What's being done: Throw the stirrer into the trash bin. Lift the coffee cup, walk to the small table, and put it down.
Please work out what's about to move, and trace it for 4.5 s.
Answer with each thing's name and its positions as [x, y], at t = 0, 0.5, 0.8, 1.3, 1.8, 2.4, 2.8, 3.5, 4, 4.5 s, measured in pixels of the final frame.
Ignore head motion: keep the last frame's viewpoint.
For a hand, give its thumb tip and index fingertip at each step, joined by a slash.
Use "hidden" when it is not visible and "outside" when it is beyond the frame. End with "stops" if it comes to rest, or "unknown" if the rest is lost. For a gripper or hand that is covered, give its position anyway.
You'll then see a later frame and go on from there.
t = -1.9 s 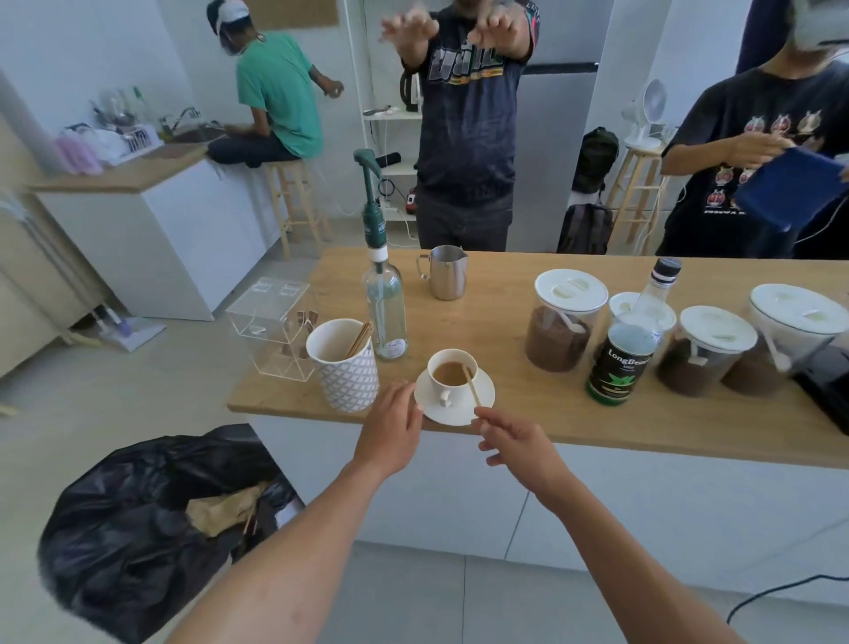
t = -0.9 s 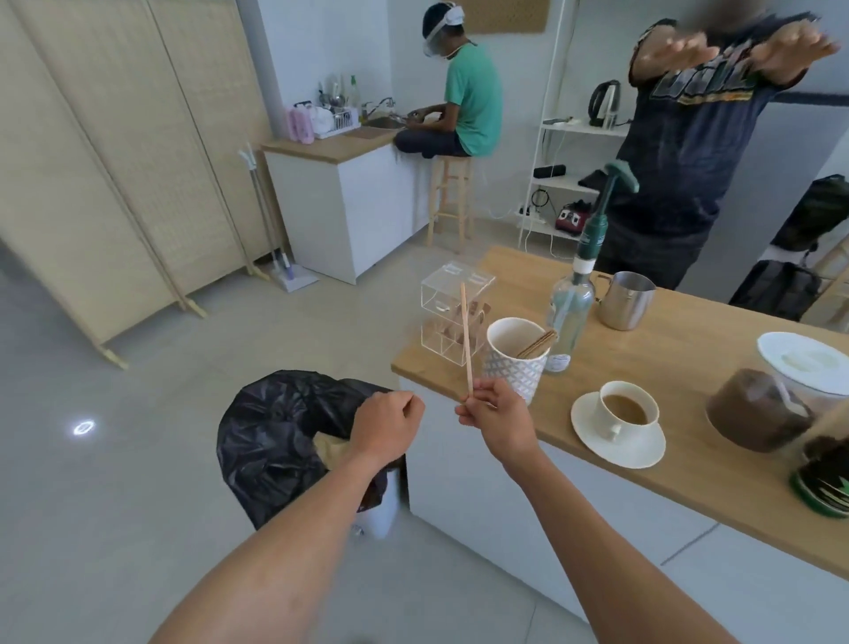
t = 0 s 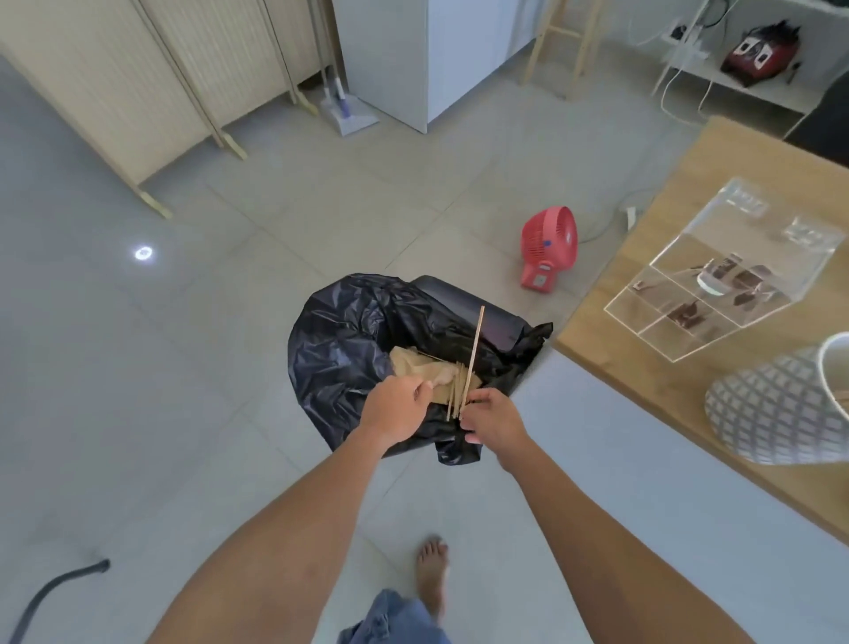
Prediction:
left hand: [425, 380]/[418, 403] [428, 371]/[426, 382] [476, 357]/[467, 384] [628, 448]/[613, 479] outside outside outside outside outside outside
right hand: [469, 414]/[469, 403] [488, 375]/[478, 378] [521, 365]/[528, 403] [694, 493]/[733, 540] outside outside outside outside outside outside

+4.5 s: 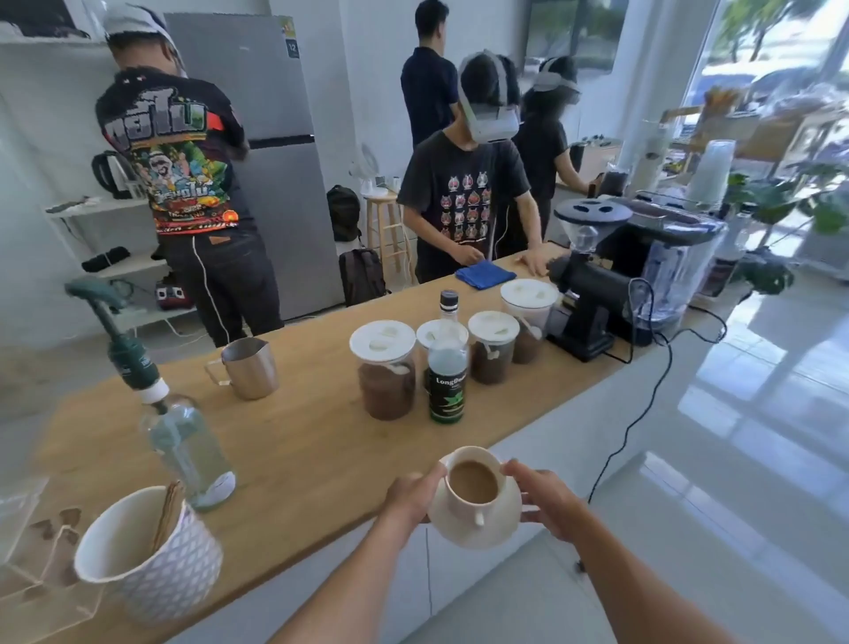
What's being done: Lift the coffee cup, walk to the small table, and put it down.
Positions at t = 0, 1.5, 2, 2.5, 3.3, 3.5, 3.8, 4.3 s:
white coffee cup: [472, 485] outside outside outside hidden hidden hidden hidden
white saucer: [475, 509] outside outside outside hidden hidden hidden hidden
left hand: [448, 465]/[452, 491] outside outside outside unknown
right hand: [502, 468]/[495, 485] outside outside outside unknown

